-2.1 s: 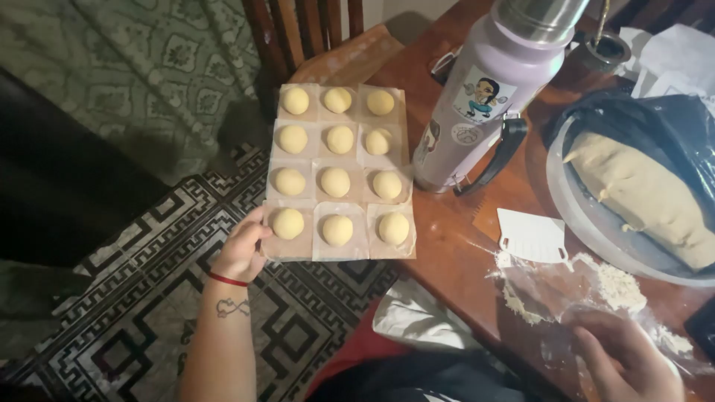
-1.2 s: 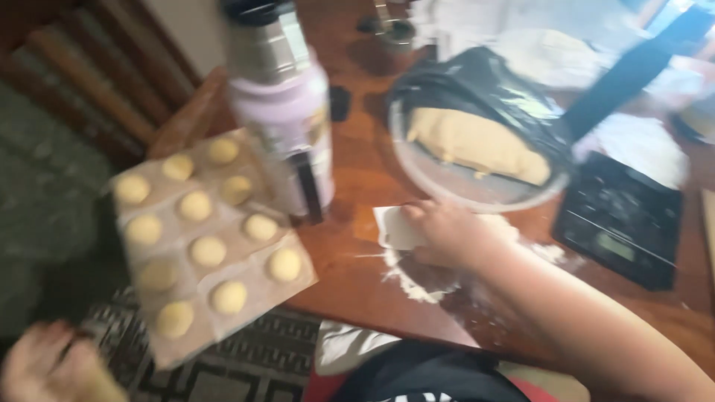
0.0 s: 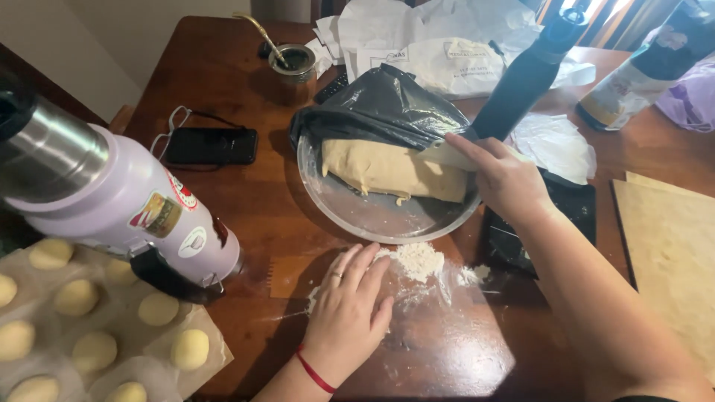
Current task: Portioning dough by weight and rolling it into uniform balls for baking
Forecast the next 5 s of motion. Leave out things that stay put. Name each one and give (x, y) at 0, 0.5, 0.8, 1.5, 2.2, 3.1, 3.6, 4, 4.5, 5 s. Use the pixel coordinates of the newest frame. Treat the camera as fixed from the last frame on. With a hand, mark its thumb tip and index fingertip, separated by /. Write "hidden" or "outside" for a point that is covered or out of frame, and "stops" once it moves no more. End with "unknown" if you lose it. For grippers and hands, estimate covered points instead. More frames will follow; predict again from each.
white plastic dough scraper: (449, 157) (437, 155) (434, 163) (428, 172) (425, 177) (377, 152) (376, 162) (346, 181) (325, 145) (326, 155)
left hand: (388, 296)/(390, 261) (383, 285)/(378, 241) (384, 288)/(377, 242) (376, 289)/(376, 246) (380, 289)/(380, 251) (377, 285)/(378, 253) (379, 287)/(377, 258) (376, 294)/(372, 276) (373, 286)/(371, 261) (376, 290)/(374, 259)
right hand: (488, 171)/(454, 138) (467, 164)/(434, 140) (462, 170)/(436, 145) (469, 172)/(441, 145) (464, 184)/(448, 165) (413, 163)/(389, 138) (407, 168)/(389, 148) (404, 191)/(368, 158) (361, 146)/(334, 118) (353, 156)/(330, 133)

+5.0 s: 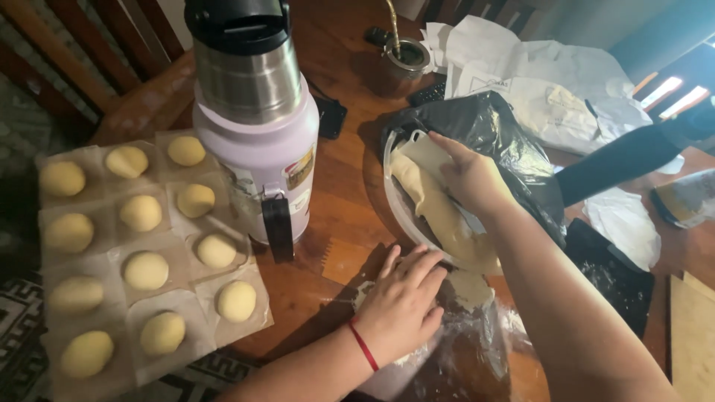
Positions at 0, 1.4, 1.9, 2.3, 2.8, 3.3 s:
white plastic dough scraper: (431, 160) hidden hidden hidden outside outside
long slab of dough: (440, 212) (453, 242) (532, 256) outside (462, 357) (444, 345)
left hand: (435, 306)/(444, 276) (488, 252)/(465, 239) (678, 286)/(637, 285) outside (499, 385)/(469, 364) (451, 362)/(448, 331)

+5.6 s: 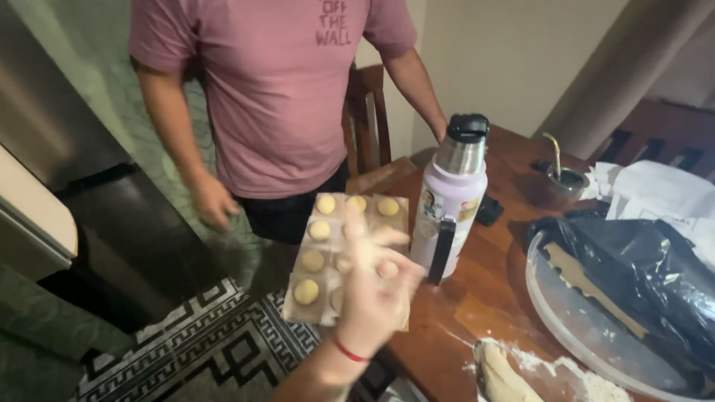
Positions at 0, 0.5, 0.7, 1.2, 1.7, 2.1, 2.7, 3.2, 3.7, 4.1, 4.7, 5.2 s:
white plastic dough scraper: hidden hidden hidden outside outside outside outside outside (521, 375) (507, 381) outside outside
long slab of dough: (505, 377) (505, 377) (505, 377) (505, 377) (505, 377) outside outside outside outside outside outside outside
small dough portion: hidden hidden hidden hidden hidden hidden hidden hidden hidden hidden (503, 368) outside
left hand: (414, 266)/(353, 209) (398, 290)/(384, 244) (462, 349)/(460, 306) outside/(493, 370) outside/(502, 372) outside/(542, 380) outside/(537, 387) (492, 388)/(492, 362) (485, 393)/(483, 366) (483, 388)/(487, 364) (497, 370)/(496, 350) outside

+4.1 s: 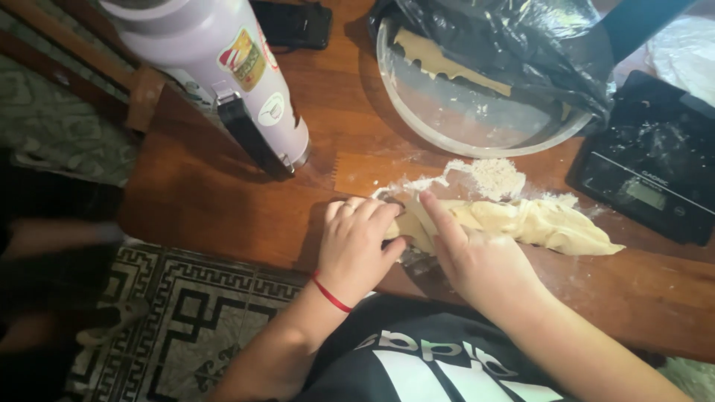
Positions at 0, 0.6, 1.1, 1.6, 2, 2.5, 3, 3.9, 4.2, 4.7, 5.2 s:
white plastic dough scraper: (422, 219) (537, 273) (671, 311) (652, 315) (658, 318) (699, 277) outside outside outside outside outside
small dough portion: hidden (413, 216) (648, 170) outside outside (709, 137) (648, 138) (691, 142) stops
tiny dough scrap: hidden hidden hidden hidden hidden hidden hidden (662, 160) (576, 201) (563, 238) (552, 272)
left hand: (404, 239)/(398, 216) (409, 223)/(399, 203) (647, 162)/(637, 139) outside/(707, 125) outside/(712, 113) (676, 135)/(671, 126) (638, 156)/(637, 138) (698, 159)/(689, 158) (611, 216)/(613, 206) (600, 251)/(606, 262) (560, 257)/(559, 253)
right hand: (441, 241)/(431, 193) (560, 296)/(567, 245) (699, 324)/outside (681, 328)/(695, 290) (687, 331)/(702, 290) outside outside outside outside outside outside

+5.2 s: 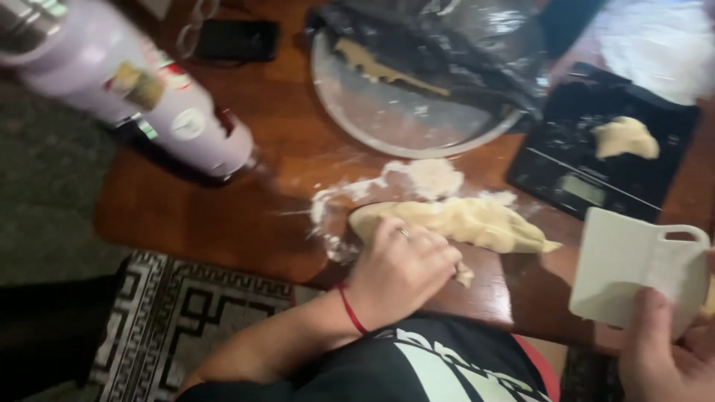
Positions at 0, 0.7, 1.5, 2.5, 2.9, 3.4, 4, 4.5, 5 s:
white plastic dough scraper: (637, 271) (378, 207) (404, 253) (595, 286) stops
long slab of dough: (452, 221) (472, 223) (448, 215) stops
small dough portion: (624, 138) (624, 138) (624, 138) (624, 138) (610, 140) (676, 177) (541, 268) (491, 259) (477, 244)
small dough portion: hidden hidden (347, 230) (413, 203) (571, 160) (610, 123) (604, 115) stops
left hand: (454, 260)/(455, 256) (372, 252)/(349, 214) (343, 230)/(344, 219) (441, 211)/(447, 196) (571, 156)/(575, 142) (622, 114)/(609, 106) (548, 280)/(562, 245) (483, 261)/(464, 229) (495, 273)/(495, 238)
right hand: (648, 291)/(665, 279) (397, 230)/(389, 187) (422, 273)/(414, 225) (646, 228)/(654, 199) (617, 156)/(621, 118) (704, 178)/outside (554, 267)/(556, 250) (501, 286)/(509, 262) (484, 273)/(490, 255)

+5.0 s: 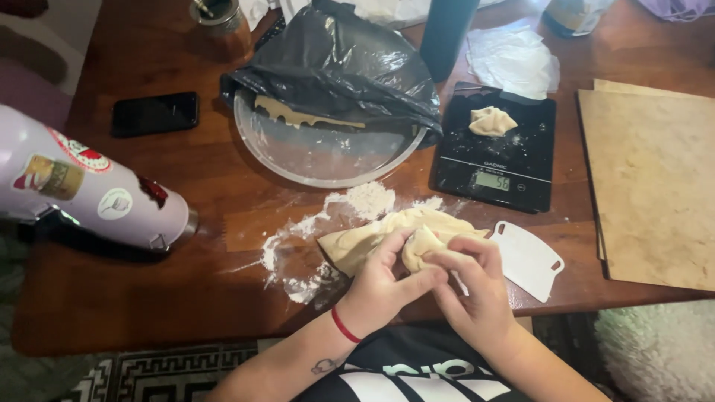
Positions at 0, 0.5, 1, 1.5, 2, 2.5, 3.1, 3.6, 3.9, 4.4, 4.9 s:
small dough portion: (422, 250) (416, 255) (428, 260) (419, 260) (417, 266) (422, 275) (419, 259) (436, 268) (435, 274) (432, 278) (419, 284)
left hand: (442, 271)/(435, 241) (429, 264)/(437, 241) (418, 260)/(428, 245) (430, 282)/(423, 244) (415, 271)/(432, 250) (411, 264)/(430, 255) (418, 275)/(414, 243) (417, 261)/(427, 249) (420, 256)/(429, 255) (436, 260)/(442, 270) (424, 255)/(437, 276)
right hand: (436, 275)/(436, 256) (425, 272)/(434, 256) (444, 269)/(445, 252) (427, 284)/(437, 266) (425, 288)/(434, 267) (433, 288)/(430, 264) (438, 280)/(441, 265) (466, 294)/(467, 272) (460, 299)/(465, 266) (439, 289)/(453, 265) (436, 286)/(451, 264)

